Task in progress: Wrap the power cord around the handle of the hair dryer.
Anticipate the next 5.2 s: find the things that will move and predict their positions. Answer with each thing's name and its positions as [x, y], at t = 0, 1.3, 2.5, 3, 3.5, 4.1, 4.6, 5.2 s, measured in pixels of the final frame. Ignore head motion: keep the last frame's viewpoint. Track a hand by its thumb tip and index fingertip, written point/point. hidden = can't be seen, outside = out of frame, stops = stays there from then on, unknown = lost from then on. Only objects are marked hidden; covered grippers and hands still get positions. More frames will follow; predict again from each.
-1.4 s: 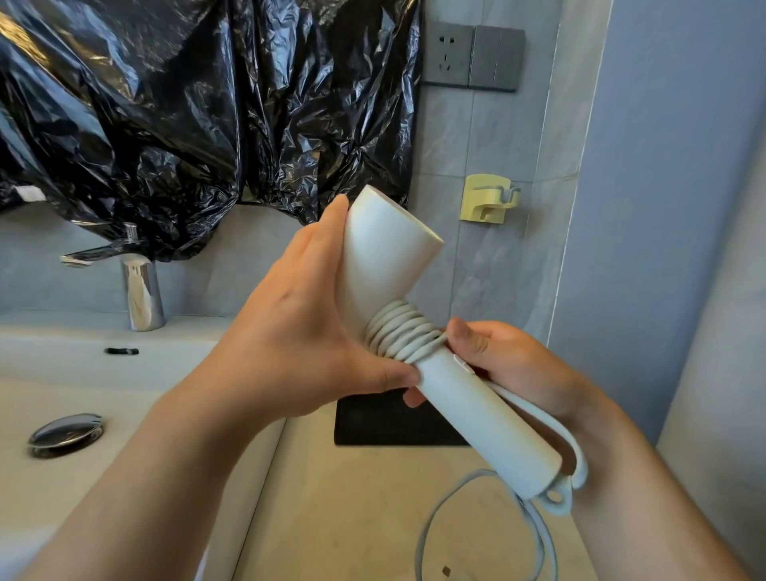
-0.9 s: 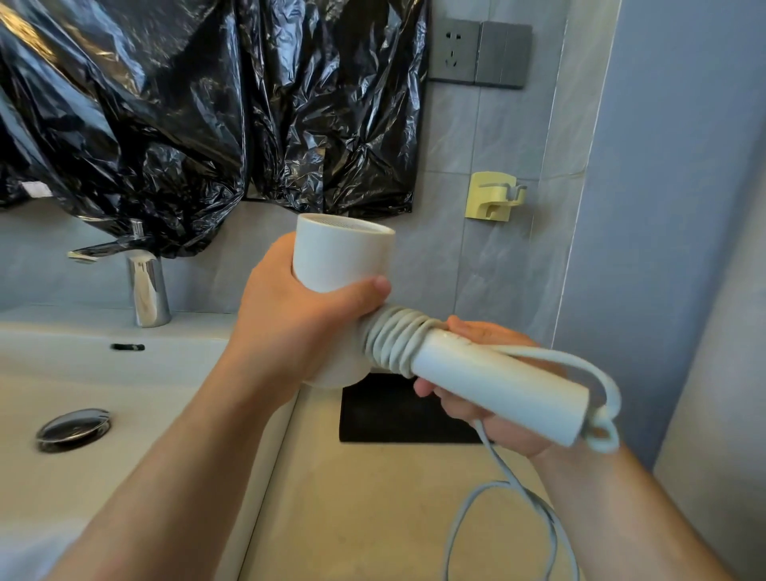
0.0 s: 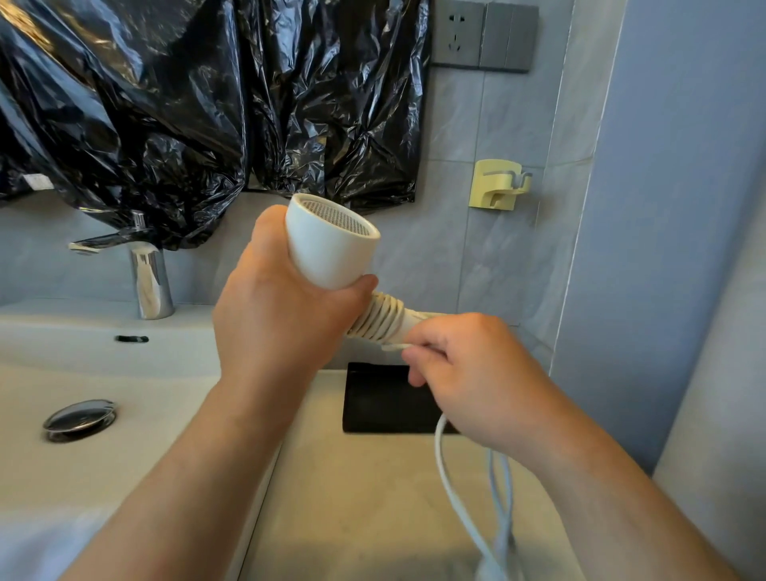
white hair dryer with power cord: [365, 309] [405, 330] [360, 272] [408, 306] [406, 296] [386, 312] [359, 370] [433, 264]
left hand: [373, 273]/[305, 220] [421, 300]/[369, 225] [335, 221]/[286, 228] [415, 289]/[367, 199] [402, 282]/[339, 230] [394, 296]/[346, 215] [361, 348]/[362, 254] [380, 252]/[381, 288]
right hand: [406, 345]/[416, 378] [433, 333]/[407, 359] [393, 313]/[379, 323] [480, 271]/[444, 310] [469, 269]/[429, 304] [421, 339]/[439, 374] [400, 403]/[379, 352] [465, 297]/[433, 300]

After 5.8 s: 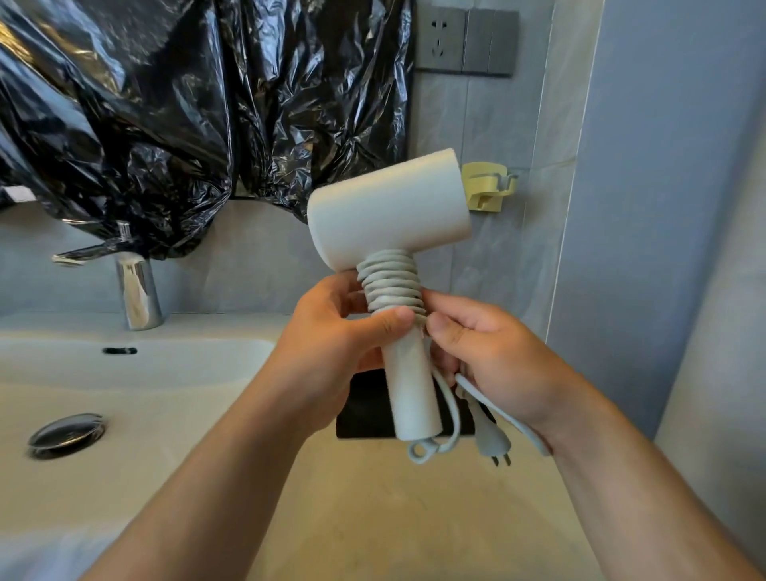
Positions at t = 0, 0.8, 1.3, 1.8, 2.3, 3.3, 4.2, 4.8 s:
white hair dryer with power cord: [390, 273] [312, 254] [272, 256] [282, 252] [298, 246] [321, 248] [338, 248] [357, 266]
left hand: [408, 317]/[400, 285] [331, 269]/[326, 264] [295, 255]/[289, 259] [311, 264]/[302, 256] [324, 264]/[312, 247] [348, 272]/[331, 245] [378, 272]/[356, 245] [385, 298]/[374, 265]
right hand: [420, 314]/[388, 300] [419, 347]/[416, 355] [432, 395]/[455, 341] [429, 308]/[455, 303] [474, 289]/[450, 295] [423, 314]/[430, 354] [420, 320]/[397, 293] [421, 293]/[432, 323]

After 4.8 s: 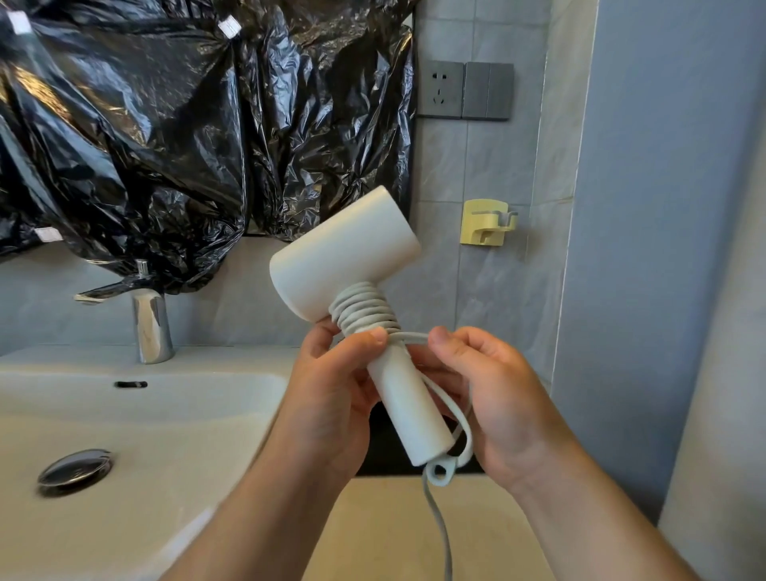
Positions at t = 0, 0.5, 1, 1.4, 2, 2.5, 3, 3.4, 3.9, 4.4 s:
white hair dryer with power cord: [361, 309] [377, 325] [397, 320] [386, 361] [370, 316] [367, 324] [377, 331] [379, 360] [384, 340] [375, 318]
left hand: [388, 341]/[378, 306] [388, 336]/[388, 319] [344, 295]/[350, 283] [366, 365]/[347, 301] [355, 310]/[322, 286] [362, 314]/[307, 286] [366, 329]/[325, 285] [364, 359]/[348, 289] [348, 331]/[344, 294] [353, 309]/[333, 291]
right hand: [423, 336]/[434, 366] [428, 340]/[406, 376] [451, 332]/[433, 370] [451, 351]/[450, 384] [419, 353]/[398, 365] [432, 353]/[417, 337] [435, 367]/[416, 354] [422, 404]/[441, 374] [495, 381]/[461, 358] [423, 361]/[419, 358]

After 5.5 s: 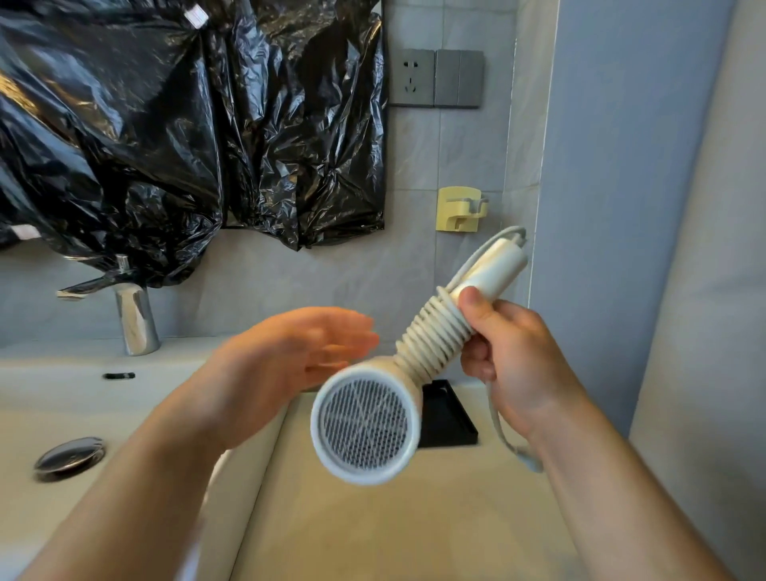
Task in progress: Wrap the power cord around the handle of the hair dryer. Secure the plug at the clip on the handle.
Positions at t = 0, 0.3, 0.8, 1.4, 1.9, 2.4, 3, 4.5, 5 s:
white hair dryer with power cord: [416, 357] [405, 465] [398, 536] [399, 572] [395, 574] [371, 541] [372, 569] [386, 571] outside
left hand: [338, 368]/[373, 335] [446, 494]/[446, 429] [433, 550]/[417, 476] [402, 493]/[409, 452] [419, 501]/[420, 494] [374, 470]/[376, 472] [380, 465]/[382, 470] [393, 462]/[399, 420] [410, 483]/[414, 485]
right hand: [459, 292]/[449, 321] [415, 387]/[410, 410] [398, 467]/[403, 462] [403, 491]/[394, 472] [422, 463]/[427, 465] [475, 500]/[468, 500] [458, 558]/[466, 534] [469, 432]/[425, 418] [429, 462]/[414, 438]

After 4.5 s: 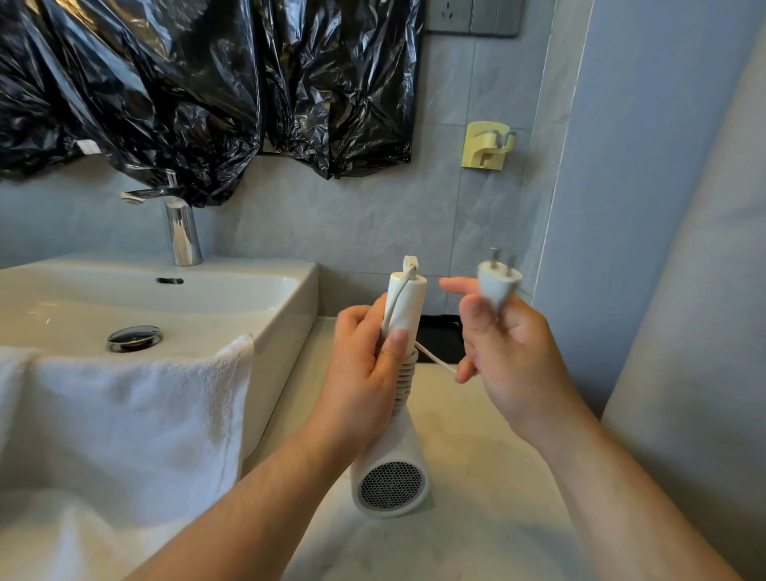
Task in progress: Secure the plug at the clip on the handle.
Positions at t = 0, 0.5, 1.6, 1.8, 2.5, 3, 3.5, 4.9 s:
white hair dryer with power cord: [395, 398] [413, 413] [392, 410] [392, 407] [410, 424] [415, 426] [415, 426] [420, 421]
left hand: [406, 326]/[413, 301] [419, 337]/[422, 342] [407, 342]/[385, 337] [407, 342]/[385, 338] [447, 352]/[413, 361] [451, 358]/[421, 359] [443, 348]/[429, 358] [442, 380]/[417, 375]
right hand: [471, 281]/[436, 282] [436, 320]/[425, 304] [470, 307]/[461, 283] [457, 303]/[419, 278] [433, 339]/[425, 270] [438, 339]/[430, 293] [443, 326]/[453, 309] [465, 316]/[479, 299]

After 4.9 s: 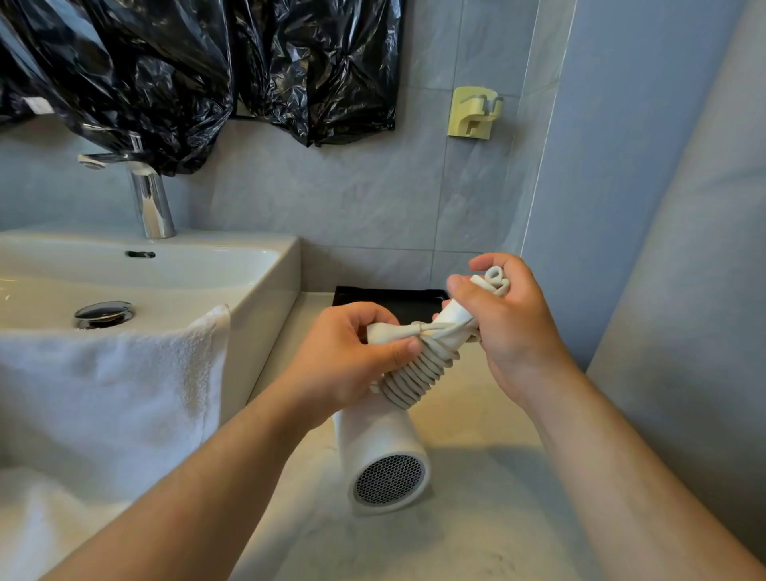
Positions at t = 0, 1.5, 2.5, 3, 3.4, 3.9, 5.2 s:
white hair dryer with power cord: [405, 389] [421, 366] [413, 359] [400, 360] [379, 368] [345, 367] [336, 339]
left hand: [426, 348]/[402, 344] [395, 353]/[382, 363] [391, 357]/[368, 362] [381, 348]/[387, 328] [399, 286]/[392, 243] [334, 253]/[335, 229] [303, 273]/[286, 268]
right hand: [450, 283]/[465, 266] [466, 301]/[473, 303] [430, 311]/[447, 305] [413, 324]/[421, 297] [379, 325]/[414, 237] [352, 358]/[369, 364] [384, 341]/[363, 372]

